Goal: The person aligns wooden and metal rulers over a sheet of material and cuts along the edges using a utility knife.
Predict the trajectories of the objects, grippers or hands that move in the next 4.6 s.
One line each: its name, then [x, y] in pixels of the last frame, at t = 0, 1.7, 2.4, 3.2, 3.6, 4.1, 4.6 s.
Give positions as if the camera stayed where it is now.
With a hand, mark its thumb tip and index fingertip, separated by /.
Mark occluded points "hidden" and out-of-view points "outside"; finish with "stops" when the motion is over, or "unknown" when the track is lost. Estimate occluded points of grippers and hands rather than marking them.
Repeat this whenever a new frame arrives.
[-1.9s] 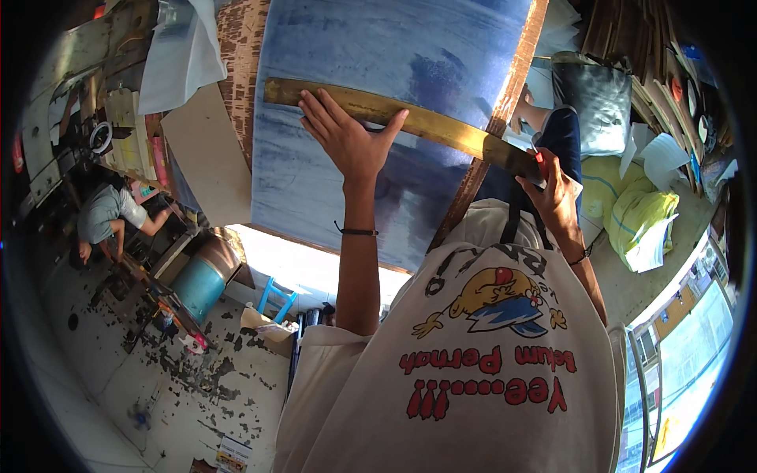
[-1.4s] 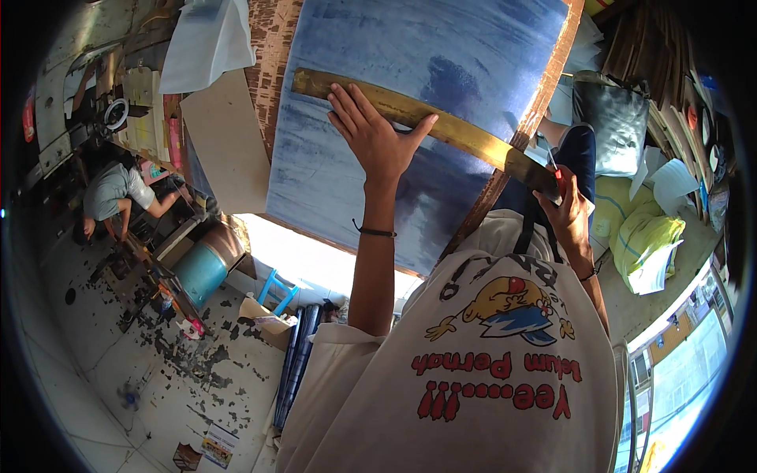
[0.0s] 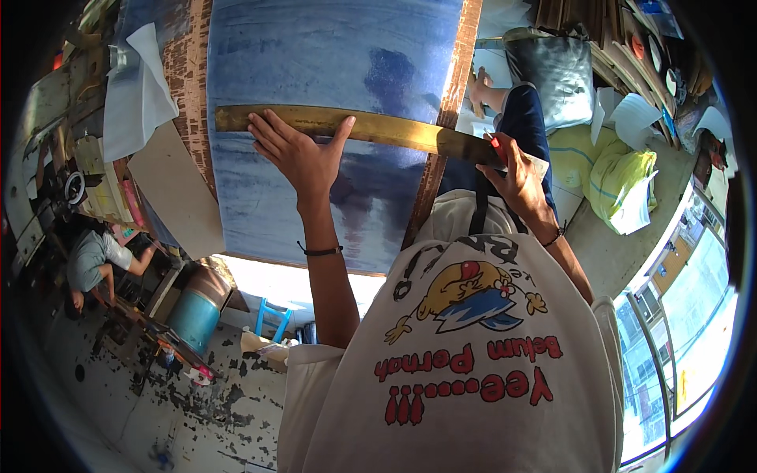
long brass-colored ruler: [369, 128] [355, 132] [255, 113] [337, 116] [359, 120] [366, 121] [368, 124]
red utility knife: [496, 143] hidden hidden hidden [400, 114] [455, 128] [427, 115]
left hand: [350, 122]/[264, 114] [371, 128]/[291, 98] [359, 124]/[281, 104] [374, 124]/[277, 109] stops
right hand: [482, 167]/[496, 137] [268, 128]/[257, 107] [304, 127]/[299, 110] [379, 125]/[344, 100] [438, 138]/[402, 107] [486, 152]/[455, 119] [456, 145]/[422, 103]

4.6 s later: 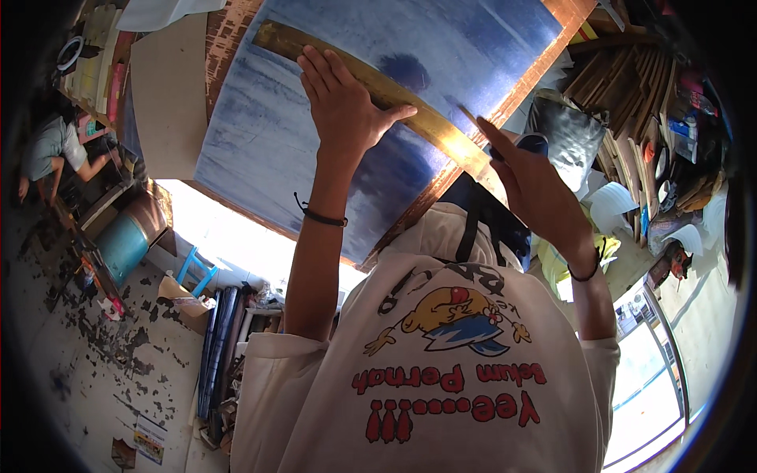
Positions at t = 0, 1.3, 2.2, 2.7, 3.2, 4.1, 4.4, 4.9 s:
long brass-colored ruler: [408, 106] [423, 127] [408, 103] [410, 108] [407, 102] [423, 125] [434, 136] [395, 90]
red utility knife: [479, 125] hidden [447, 114] [493, 154] [404, 56] [329, 49] [366, 69] [417, 99]
left hand: [409, 111]/[324, 52] [404, 106]/[344, 45] [414, 109]/[328, 48] [410, 109]/[329, 47] [413, 108]/[327, 47] [413, 106]/[342, 42] [405, 100]/[331, 48] [414, 109]/[331, 48]
right hand: [492, 163]/[481, 113] [333, 65]/[330, 43] [466, 151]/[451, 105] [505, 186]/[496, 144] [421, 93]/[407, 45] [323, 54]/[322, 38] [375, 85]/[358, 53] [422, 117]/[408, 75]

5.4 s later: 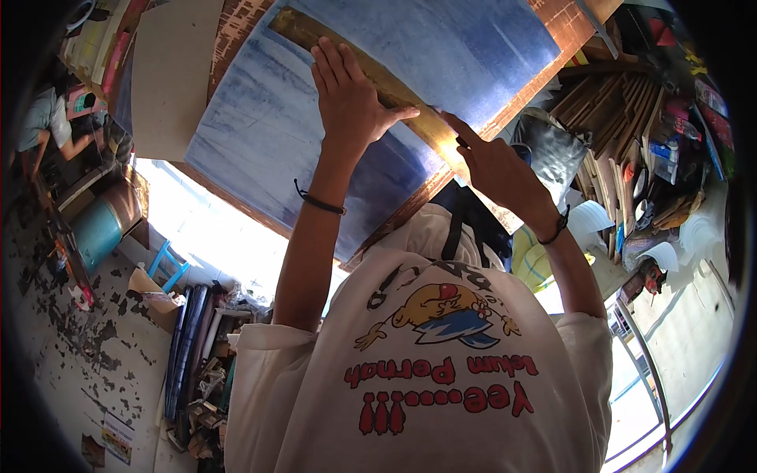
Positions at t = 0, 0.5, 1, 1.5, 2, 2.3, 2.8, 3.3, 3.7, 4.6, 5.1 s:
long brass-colored ruler: [412, 108] [414, 108] [416, 108] [409, 107] [412, 113] [417, 110] [420, 122] [413, 109] [415, 109] [408, 105] [409, 114]
red utility knife: [458, 138] [482, 169] [491, 178] [460, 115] [332, 31] [339, 34] [369, 57] [433, 115] [476, 161] [492, 135] [339, 35]
right hand: [461, 155]/[452, 109] [483, 181]/[479, 138] [491, 188]/[486, 149] [468, 149]/[460, 103] [335, 48]/[325, 13] [337, 49]/[327, 20] [367, 73]/[358, 44] [435, 134]/[426, 89] [477, 175]/[472, 131] [497, 162]/[487, 118] [343, 58]/[333, 20]

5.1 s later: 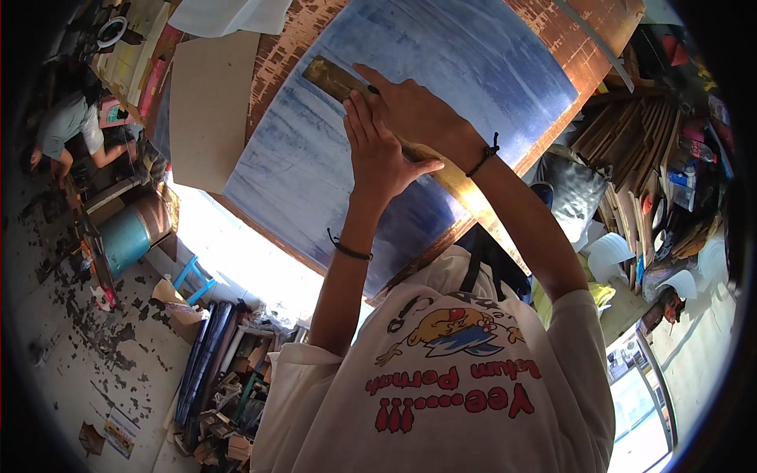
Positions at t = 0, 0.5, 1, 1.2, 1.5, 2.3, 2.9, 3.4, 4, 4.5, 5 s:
long brass-colored ruler: [435, 163] [438, 162] [443, 174] [448, 182] [411, 135] [426, 149] [436, 160] [441, 165] [435, 154] [541, 66] [490, 34]
red utility knife: [370, 86] [368, 88] [376, 97] [400, 115] [417, 128] [471, 183] [484, 207] [505, 238] [496, 219] [585, 184] [568, 121]
blue plastic sheet: [414, 183] [414, 183] [414, 183] [414, 183] [414, 183] [414, 183] [428, 133] [432, 136] [396, 116] stops
left hand: [439, 164]/[376, 94] [439, 164]/[378, 94] [437, 159]/[387, 91] [435, 155]/[375, 92] [430, 150]/[374, 91] unknown
right hand: [374, 110]/[364, 70] [369, 107]/[357, 71] [374, 108]/[370, 80] [404, 135]/[393, 99] [424, 149]/[409, 106] [470, 197]/[467, 155] [486, 218]/[482, 178] [506, 248]/[507, 212] [492, 242]/[510, 216] [566, 196]/[582, 182] [557, 141]/[569, 121]

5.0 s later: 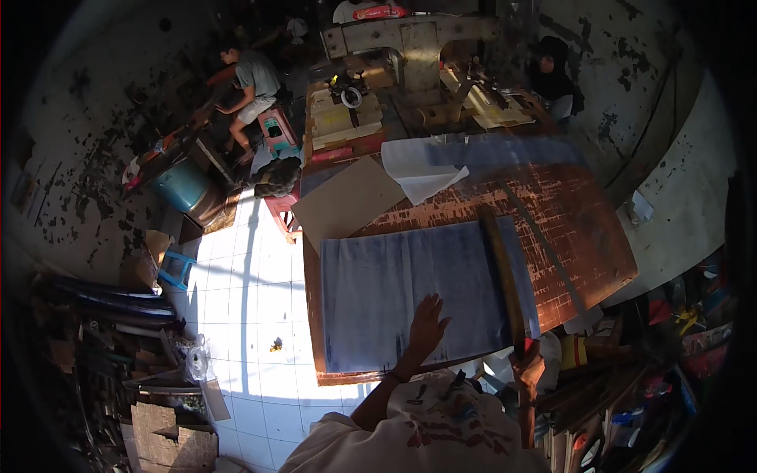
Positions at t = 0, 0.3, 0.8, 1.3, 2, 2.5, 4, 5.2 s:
long brass-colored ruler: [506, 276] [492, 268] [493, 270] [490, 271] [489, 269] [493, 273] [493, 267] [494, 274]
red utility knife: [528, 345] [519, 335] [520, 336] [514, 327] [511, 324] [515, 333] [516, 327] [517, 334]
left hand: [449, 319]/[441, 301] [446, 314]/[442, 305] [443, 315]/[443, 312] [444, 280]/[433, 261] [422, 268]/[416, 247] [453, 300]/[447, 274] [442, 340]/[440, 317] [449, 358]/[446, 341]
right hand: [513, 356]/[529, 346] [503, 347]/[522, 336] [507, 346]/[520, 332] [500, 341]/[517, 325] [498, 340]/[515, 323] [498, 347]/[517, 331] stops

